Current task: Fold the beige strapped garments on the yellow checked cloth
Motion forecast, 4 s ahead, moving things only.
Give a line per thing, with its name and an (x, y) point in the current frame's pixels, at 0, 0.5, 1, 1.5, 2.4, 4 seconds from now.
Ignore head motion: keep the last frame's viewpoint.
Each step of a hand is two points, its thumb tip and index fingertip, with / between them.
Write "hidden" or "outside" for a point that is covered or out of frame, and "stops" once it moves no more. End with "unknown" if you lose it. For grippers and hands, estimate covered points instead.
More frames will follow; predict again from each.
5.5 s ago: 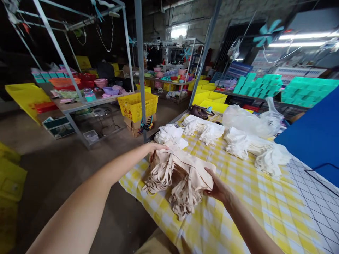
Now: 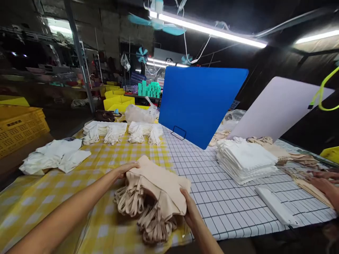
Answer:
beige strapped garment: hidden (163, 182) (160, 181) (158, 181) (159, 179) (74, 161)
left hand: (141, 167)/(139, 168) (143, 167)/(144, 156) (137, 161)/(138, 158) (139, 159)/(141, 160) (139, 151)/(142, 149) (36, 142)/(32, 148)
right hand: (179, 188)/(176, 188) (189, 193)/(192, 191) (185, 190)/(187, 191) (181, 187)/(187, 191) (180, 182)/(185, 185) (102, 143)/(117, 144)

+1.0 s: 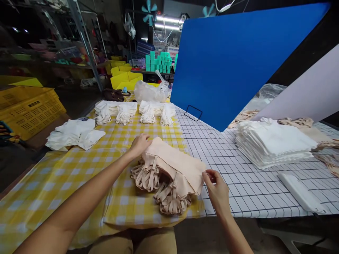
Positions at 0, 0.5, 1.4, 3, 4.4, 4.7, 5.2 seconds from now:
beige strapped garment: (175, 162) (173, 162) (174, 160) (88, 141) (97, 183) (97, 183) (100, 184)
left hand: (151, 142)/(151, 139) (153, 139)/(154, 141) (153, 131)/(155, 130) (47, 121)/(46, 127) (99, 194)/(110, 192) (105, 189)/(108, 189) (103, 187)/(108, 187)
right hand: (203, 173)/(204, 174) (199, 169)/(204, 174) (196, 164)/(202, 167) (114, 122)/(130, 124) (112, 198)/(111, 202) (115, 183)/(114, 187) (119, 176)/(119, 180)

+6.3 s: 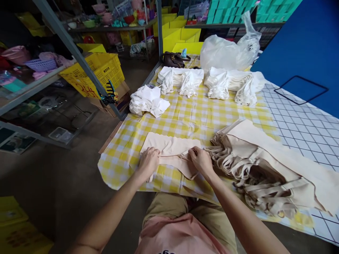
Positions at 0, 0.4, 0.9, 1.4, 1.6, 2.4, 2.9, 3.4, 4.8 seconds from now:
beige strapped garment: (172, 151) (173, 151) (173, 152) (172, 152) (172, 152) (172, 154) (172, 153) (171, 151) (168, 141)
left hand: (156, 156)/(160, 155) (156, 153)/(157, 152) (155, 150)/(154, 148) (157, 145)/(154, 146) (154, 149)/(151, 149) (149, 163)/(148, 156) (140, 164)/(144, 156) (150, 138)/(148, 140) (150, 129)/(149, 122)
right hand: (191, 151)/(189, 154) (191, 150)/(190, 154) (191, 150)/(190, 153) (192, 150)/(190, 154) (191, 154)/(189, 153) (196, 174)/(197, 170) (195, 180)/(190, 172) (196, 149)/(199, 143) (193, 139)/(193, 134)

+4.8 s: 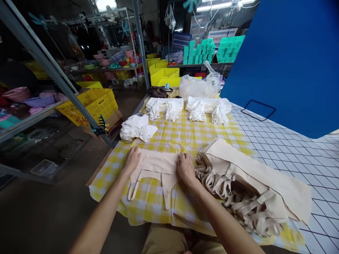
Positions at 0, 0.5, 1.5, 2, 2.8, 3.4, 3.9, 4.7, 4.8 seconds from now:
beige strapped garment: (258, 173) (258, 173) (258, 173) (248, 168) (249, 170) (249, 172) (250, 172) (249, 169) (249, 169)
left hand: (140, 154)/(139, 147) (140, 149)/(139, 150) (239, 165)/(240, 160) (227, 164)/(234, 167) (241, 157)/(229, 154) (235, 157)/(237, 157) (236, 150)/(239, 153) (213, 164)/(217, 161) (212, 167)/(215, 164)
right hand: (180, 160)/(180, 155) (181, 154)/(178, 154) (308, 201)/(298, 196) (269, 189)/(264, 188) (282, 182)/(275, 183) (278, 181)/(273, 174) (292, 182)/(280, 181) (301, 199)/(296, 189) (302, 206)/(298, 194)

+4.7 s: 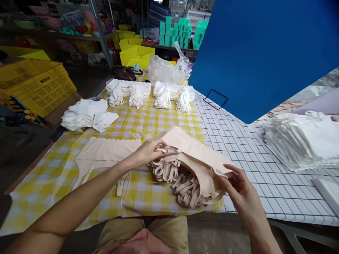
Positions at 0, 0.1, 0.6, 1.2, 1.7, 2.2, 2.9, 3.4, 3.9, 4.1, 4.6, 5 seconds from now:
beige strapped garment: (195, 152) (195, 152) (198, 154) (197, 156) (196, 154) (197, 155) (191, 139) (58, 175) (96, 167) (110, 157) (113, 154) (110, 153)
left hand: (161, 152)/(167, 148) (159, 155)/(164, 151) (162, 158)/(165, 152) (162, 159)/(163, 154) (168, 131)/(166, 132) (173, 131)/(174, 130) (150, 101)/(150, 104) outside/(7, 127) (70, 147)/(76, 149) (90, 141)/(93, 143) (93, 139)/(94, 141) (93, 138)/(91, 135)
right hand: (221, 176)/(222, 166) (221, 181)/(223, 170) (219, 190)/(220, 178) (212, 202)/(208, 190) (232, 170)/(231, 169) (225, 164)/(227, 166) (256, 142)/(254, 145) (126, 160)/(138, 161) (128, 151)/(133, 156) (137, 145)/(137, 149) (139, 141)/(141, 143) (138, 143)/(139, 136)

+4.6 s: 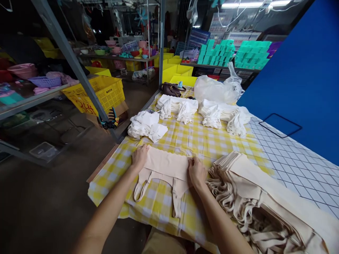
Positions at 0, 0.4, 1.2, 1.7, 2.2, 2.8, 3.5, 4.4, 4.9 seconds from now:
beige strapped garment: (278, 193) (278, 193) (275, 195) (278, 196) (273, 193) (275, 196) (274, 197) (262, 192) (259, 193)
left hand: (149, 148)/(147, 149) (151, 148)/(148, 143) (263, 196)/(275, 203) (262, 185)/(271, 195) (280, 176)/(274, 181) (279, 176)/(273, 184) (249, 196)/(246, 187) (241, 161)/(238, 158) (246, 163)/(242, 157)
right hand: (192, 159)/(191, 162) (194, 163)/(194, 155) (336, 253)/(316, 234) (337, 245)/(315, 231) (336, 222)/(323, 219) outside/(326, 224) outside outside (332, 220)/(332, 219)

